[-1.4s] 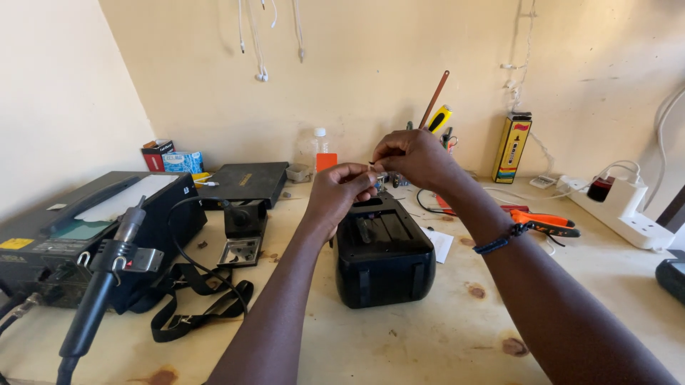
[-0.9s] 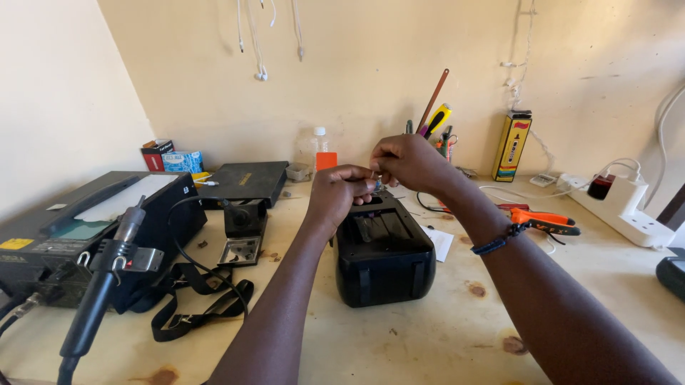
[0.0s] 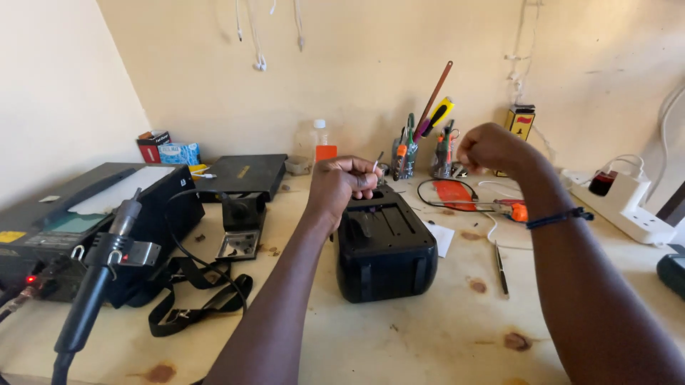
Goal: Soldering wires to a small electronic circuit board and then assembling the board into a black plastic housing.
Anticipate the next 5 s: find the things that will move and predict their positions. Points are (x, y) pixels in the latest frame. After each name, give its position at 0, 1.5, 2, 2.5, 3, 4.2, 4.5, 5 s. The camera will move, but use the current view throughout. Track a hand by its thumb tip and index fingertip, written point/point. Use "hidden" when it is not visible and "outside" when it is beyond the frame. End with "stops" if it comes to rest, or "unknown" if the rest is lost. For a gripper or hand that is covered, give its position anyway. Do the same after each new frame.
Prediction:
left hand: (377, 180)/(378, 172) (375, 168)/(379, 163) (378, 167)/(380, 165) (372, 173)/(379, 172) (378, 173)/(383, 172) (384, 165)/(381, 164) (381, 174)/(385, 172) (377, 171)/(380, 168)
right hand: (469, 157)/(459, 158) (384, 152)/(379, 148) (382, 160)/(371, 157) (376, 162)/(378, 163) (437, 139)/(438, 142) (389, 163)/(382, 158) (386, 151)/(381, 150) (376, 157)/(374, 156)

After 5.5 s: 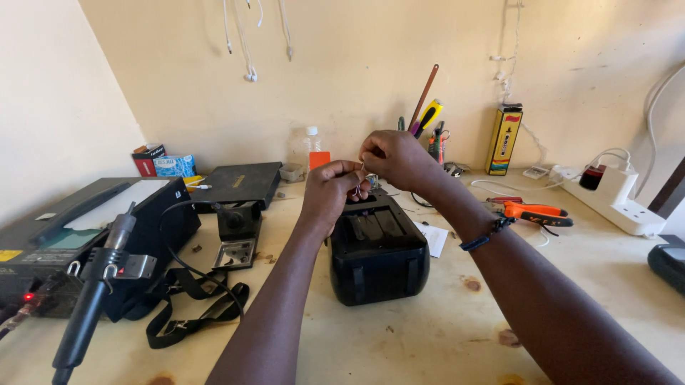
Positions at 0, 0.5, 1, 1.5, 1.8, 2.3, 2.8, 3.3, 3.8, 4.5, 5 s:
black plastic housing: (378, 250) (378, 250) (378, 250) (346, 239) (318, 231) stops
thin white wires: (360, 180) (369, 180) (368, 175) (320, 154) (349, 161) (356, 162) (354, 165) (351, 163) (361, 161) (344, 156) (392, 178)
white square circuit board: (435, 238) (435, 238) (435, 238) (435, 238) (435, 238) (435, 238) (435, 238) (435, 238) (423, 237) (379, 183) (422, 204)
left hand: (364, 173)/(368, 172) (370, 180)/(374, 175) (368, 174)/(372, 169) (321, 153)/(319, 146) (350, 161)/(349, 156) (355, 162)/(354, 157) (358, 164)/(354, 159) (354, 159)/(351, 154) (360, 166)/(363, 161) (343, 153)/(343, 149) (390, 188)/(397, 189)
right hand: (362, 156)/(363, 156) (431, 162)/(433, 165) (424, 176)/(415, 180) (361, 203)/(368, 207) (370, 187)/(369, 179) (367, 174)/(363, 182) (375, 172)/(372, 171) (399, 183)/(397, 179) (421, 254)/(423, 222) (391, 168)/(386, 156) (421, 187)/(414, 181)

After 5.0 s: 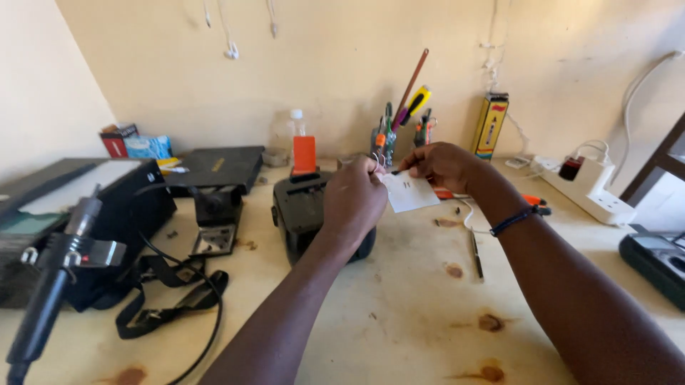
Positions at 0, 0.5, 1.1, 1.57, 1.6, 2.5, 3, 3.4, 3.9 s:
thin white wires: (380, 165) (392, 195) (381, 210) (378, 213) (378, 213) (385, 210) (385, 201) stops
white square circuit board: (410, 191) (392, 230) (396, 235) (396, 235) (396, 235) (396, 235) (399, 240) (406, 240) (406, 240)
left hand: (378, 174)/(385, 176) (387, 184)/(393, 180) (381, 209)/(383, 209) (380, 213)/(382, 211) (381, 213)/(383, 211) (383, 203)/(384, 197) (378, 209)/(381, 208) (384, 206)/(385, 206) (388, 207)/(386, 209)
right hand: (409, 174)/(401, 168) (396, 220)/(391, 210) (396, 216)/(391, 210) (396, 215)/(391, 211) (396, 216)/(391, 211) (389, 218)/(386, 213) (404, 243)/(406, 221) (402, 223)/(396, 211) (396, 218)/(392, 216)

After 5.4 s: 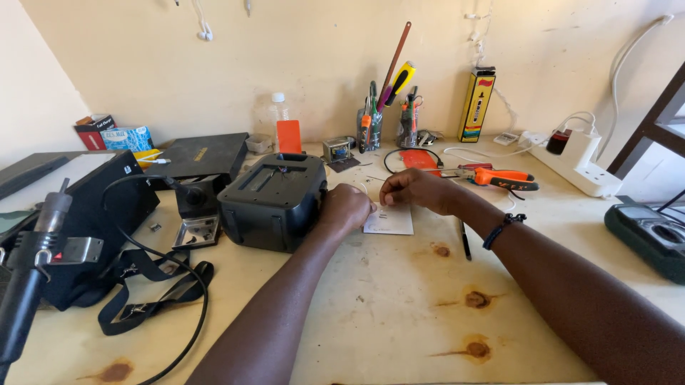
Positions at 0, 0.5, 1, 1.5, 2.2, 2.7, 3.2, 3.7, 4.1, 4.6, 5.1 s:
black corded soldering iron: (177, 187) (177, 187) (177, 187) (177, 187) (177, 187) (177, 187) (182, 148) (408, 125) (405, 153) (404, 148) (402, 146)
right hand: (381, 202)/(379, 202) (381, 212)/(379, 209) (383, 208)/(379, 209) (382, 206)/(381, 208) (385, 202)/(384, 203) (296, 138)/(297, 141) (169, 161)/(183, 157) (404, 100)/(402, 105) (393, 141)/(397, 140) (388, 138)/(394, 132) (390, 148)/(396, 133)

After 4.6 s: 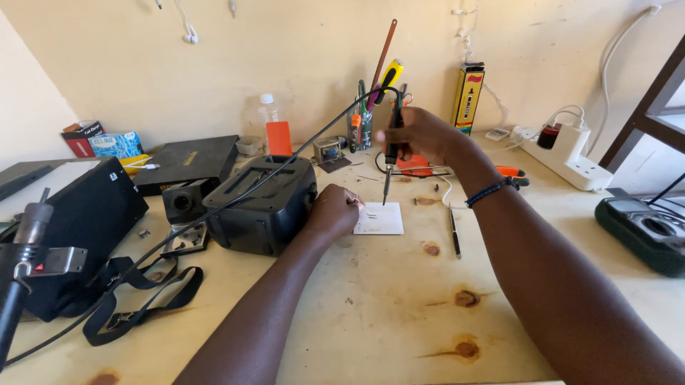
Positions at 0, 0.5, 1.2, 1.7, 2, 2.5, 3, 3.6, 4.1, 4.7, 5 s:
black corded soldering iron: (393, 145) (390, 144) (388, 151) (388, 151) (388, 150) (383, 152) (382, 153) (381, 154) (381, 153) (384, 146) (385, 143)
right hand: (375, 136)/(382, 130) (377, 146)/(384, 131) (377, 149)/(382, 138) (376, 151)/(382, 137) (374, 149)/(381, 136) (372, 153)/(373, 135) (370, 154)/(372, 136) (369, 156)/(373, 136) (369, 157)/(371, 136) (370, 148)/(375, 129) (370, 144)/(376, 126)

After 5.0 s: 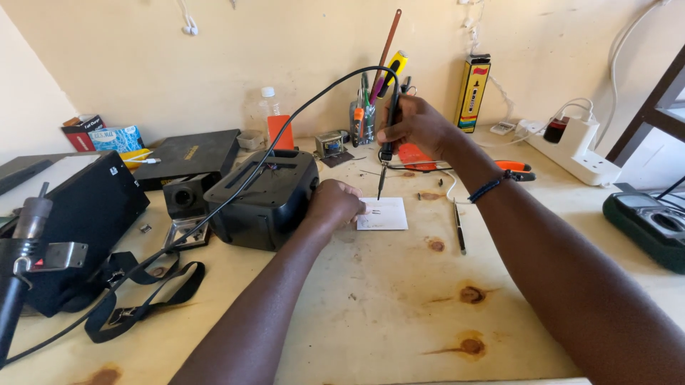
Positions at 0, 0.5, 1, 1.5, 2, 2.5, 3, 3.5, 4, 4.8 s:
thin white wires: (360, 210) (349, 176) (350, 163) (353, 154) (354, 153) (365, 206) (370, 212) stops
black corded soldering iron: (389, 139) (392, 135) (391, 132) (385, 137) (386, 139) (398, 117) (391, 132) (382, 145) (380, 151) (381, 152)
left hand: (363, 210)/(363, 207) (363, 187)/(354, 172) (353, 156)/(357, 153) (351, 153)/(353, 150) (351, 157)/(354, 151) (362, 210)/(367, 214) (362, 209)/(359, 209) (363, 213)/(349, 207) (362, 214)/(355, 216) (360, 215)/(356, 218)
right hand: (373, 140)/(379, 121) (377, 137)/(382, 118) (380, 153)/(370, 140) (366, 153)/(363, 143) (365, 153)/(366, 145) (387, 101)/(388, 118) (378, 133)/(378, 123) (370, 150)/(369, 138) (368, 161)/(366, 149) (373, 163)/(368, 150)

